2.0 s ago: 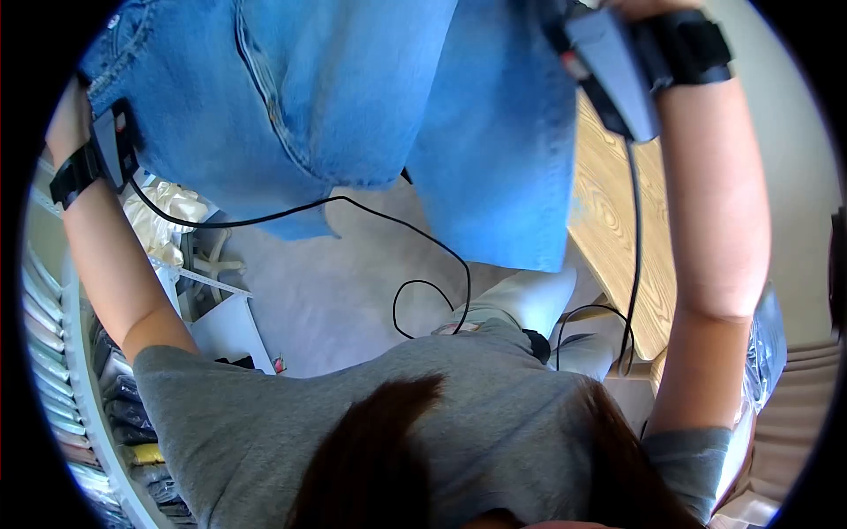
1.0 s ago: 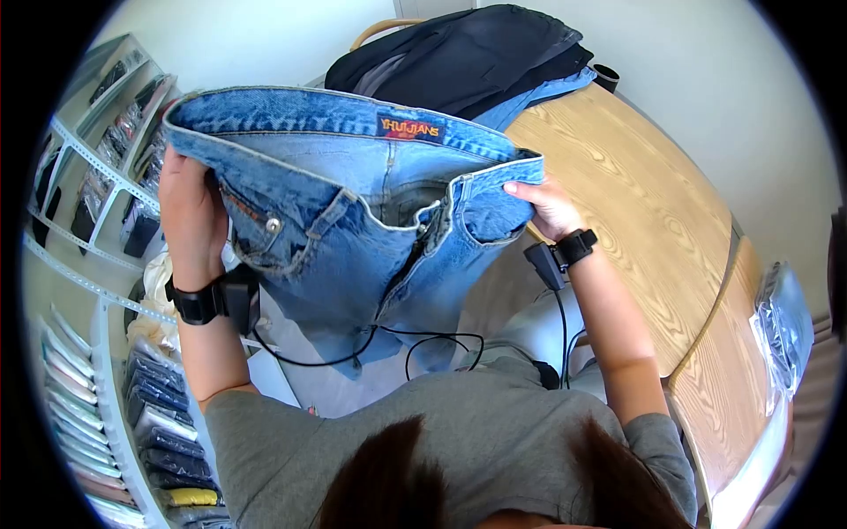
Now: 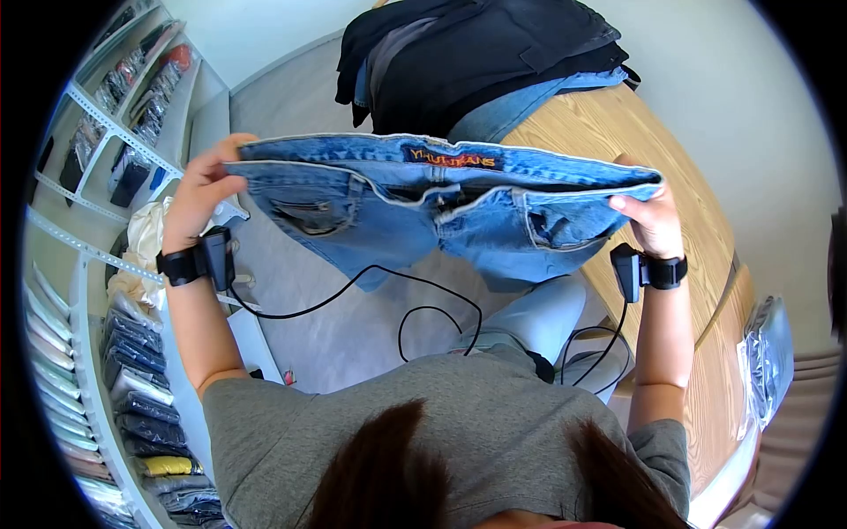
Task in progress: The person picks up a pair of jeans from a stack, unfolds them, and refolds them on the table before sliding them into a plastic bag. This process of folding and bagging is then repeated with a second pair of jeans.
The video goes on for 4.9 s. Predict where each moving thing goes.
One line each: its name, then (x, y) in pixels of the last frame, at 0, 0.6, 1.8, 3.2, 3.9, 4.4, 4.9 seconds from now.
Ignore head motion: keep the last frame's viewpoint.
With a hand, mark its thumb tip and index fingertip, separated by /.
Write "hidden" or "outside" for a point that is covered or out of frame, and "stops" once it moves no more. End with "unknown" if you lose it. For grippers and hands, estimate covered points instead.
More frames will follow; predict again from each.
light blue jeans with brown waist patch: (443, 218) (458, 179) (509, 214) (492, 172) (519, 210) (462, 122) (594, 119)
left hand: (243, 179)/(237, 163) (363, 82)/(354, 76) (528, 125)/(527, 127) unknown
right hand: (610, 198)/(608, 172) (564, 110)/(557, 106) (540, 129)/(509, 138) (531, 91)/(529, 69) (554, 200)/(568, 151) (514, 269)/(518, 240) (685, 259)/(679, 243)

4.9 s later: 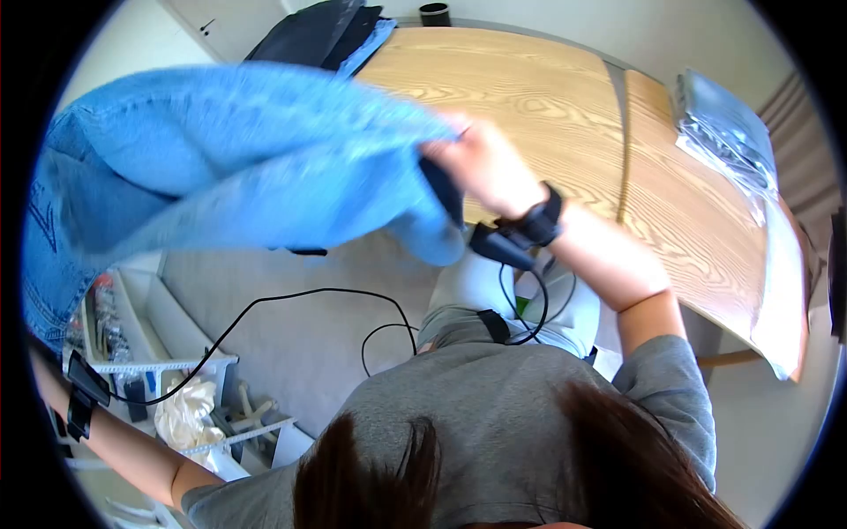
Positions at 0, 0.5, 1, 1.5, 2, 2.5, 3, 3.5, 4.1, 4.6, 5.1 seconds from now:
light blue jeans with brown waist patch: (225, 165) (588, 116) (538, 201) (576, 198) (599, 198) (542, 226) (586, 216) (591, 209) (600, 216) (603, 203) (605, 194)
right hand: (421, 145)/(408, 137) (803, 180)/(801, 162) (743, 182)/(737, 171) (734, 261)/(745, 229) (771, 248)/(767, 257) (745, 312)/(745, 311) (749, 312)/(750, 310) (749, 303)/(748, 306) (753, 297)/(746, 309) (754, 294)/(751, 299) (751, 320)/(748, 320)

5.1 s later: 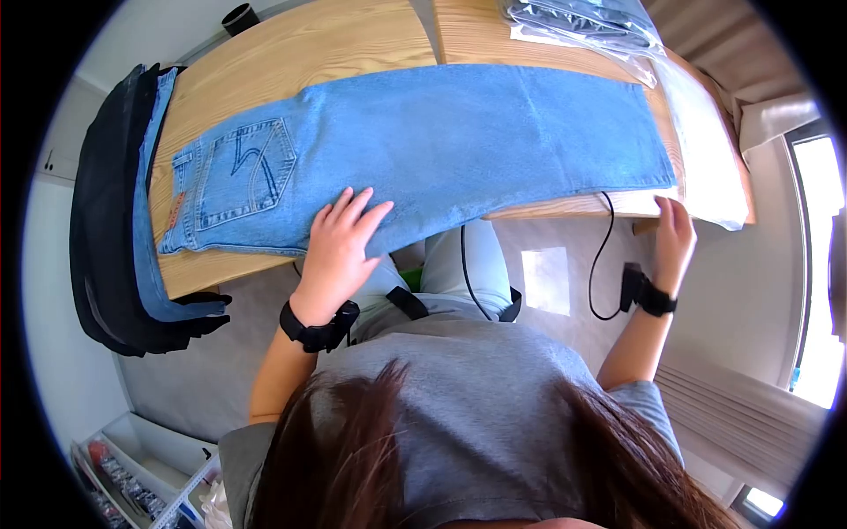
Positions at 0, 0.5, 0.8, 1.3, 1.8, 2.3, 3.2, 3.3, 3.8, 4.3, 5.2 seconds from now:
light blue jeans with brown waist patch: (417, 148) (409, 158) (394, 166) (367, 179) (352, 167) (345, 159) (349, 158) (348, 156) (282, 167) (279, 179) (185, 192)
left hand: (380, 248)/(387, 202) (363, 230)/(375, 200) (353, 222)/(376, 187) (284, 265)/(309, 216) (316, 253)/(321, 216) (251, 221)/(238, 186) (185, 203)/(179, 183) (182, 215)/(171, 199) (212, 224)/(208, 228) (226, 234)/(219, 239) (124, 242)/(124, 228)
right hand: (671, 198)/(667, 198) (778, 347)/(779, 341) (506, 257)/(499, 239) (382, 283)/(371, 261) (414, 274)/(392, 242) (453, 229)/(420, 202) (448, 227)/(423, 199) (449, 225)/(423, 199) (324, 194)/(300, 169) (224, 131)/(232, 112) (193, 251)/(188, 243)

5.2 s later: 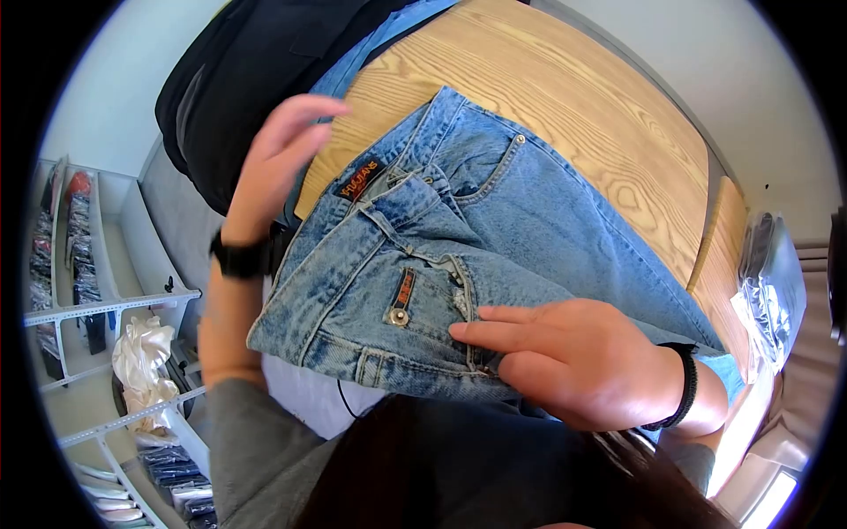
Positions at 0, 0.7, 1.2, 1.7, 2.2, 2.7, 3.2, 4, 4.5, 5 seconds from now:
light blue jeans with brown waist patch: (529, 251) (534, 251) (561, 292) (548, 302) (546, 307) (550, 307) (556, 310) (593, 341) (593, 332) (600, 328)
left hand: (318, 128)/(333, 105) (383, 200)/(429, 200) (357, 201)/(384, 173) (359, 138)/(392, 146) (374, 169)/(379, 175) (381, 183)/(379, 181) (431, 269)/(452, 226) (437, 267)/(458, 224) (463, 337)/(511, 319) (413, 273)/(433, 257)
right hand: (517, 384)/(518, 367) (554, 377)/(552, 360) (548, 149)/(539, 147) (537, 152)/(538, 157) (536, 150)/(536, 160) (537, 151)/(540, 161) (534, 142)/(538, 155) (568, 425)/(574, 396) (588, 423)/(595, 402) (642, 423)/(649, 413)

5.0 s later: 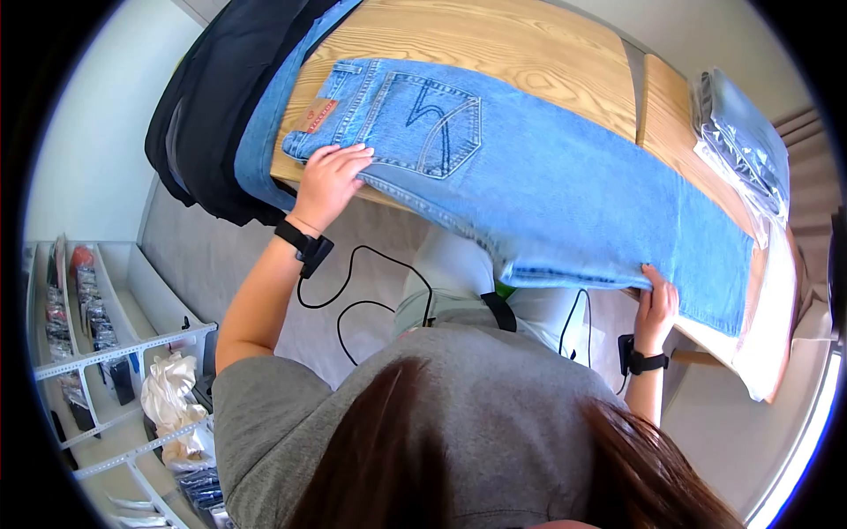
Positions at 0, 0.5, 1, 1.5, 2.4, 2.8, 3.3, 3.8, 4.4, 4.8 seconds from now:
light blue jeans with brown waist patch: (543, 179) (538, 166) (545, 169) (547, 165) (519, 151) (522, 148) (536, 164) (563, 175) (581, 203) (605, 206)
left hand: (361, 177)/(370, 155) (422, 207)/(425, 167) (455, 165)/(438, 171) (457, 171)/(447, 169) (315, 151)/(336, 133) (310, 121)/(326, 118) (361, 130)/(397, 109) (529, 203)/(538, 170) (515, 208)/(534, 169) (533, 213)/(549, 175)
right hand: (646, 284)/(648, 268) (652, 241)/(653, 238) (650, 266)/(651, 264) (569, 197)/(596, 195) (577, 184)/(589, 205) (578, 183)/(589, 203) (569, 182)/(581, 203) (594, 222)/(606, 235) (730, 303)/(746, 310) (758, 300)/(756, 302)

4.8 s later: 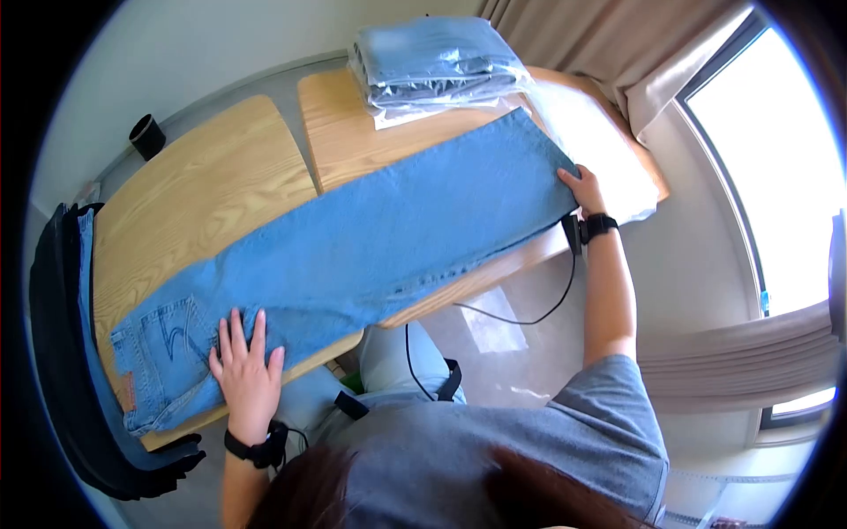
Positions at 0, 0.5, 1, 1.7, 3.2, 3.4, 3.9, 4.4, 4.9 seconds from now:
light blue jeans with brown waist patch: (344, 258) (351, 258) (317, 268) (268, 296) (271, 289) (271, 289) (271, 289) (271, 289) (261, 289)
left hand: (274, 351)/(257, 314) (279, 340)/(263, 304) (276, 340)/(259, 305) (268, 348)/(258, 323) (266, 331)/(253, 333) (268, 330)/(256, 331) (266, 331)/(252, 329) (158, 424)/(149, 418) (143, 396)/(152, 394)
right hand: (557, 169)/(559, 169) (568, 190)/(564, 199) (543, 189)/(535, 182) (352, 315)/(310, 301) (379, 155)/(377, 137) (436, 279)/(404, 245) (415, 314)/(382, 279) (294, 367)/(257, 342) (292, 368)/(258, 342)

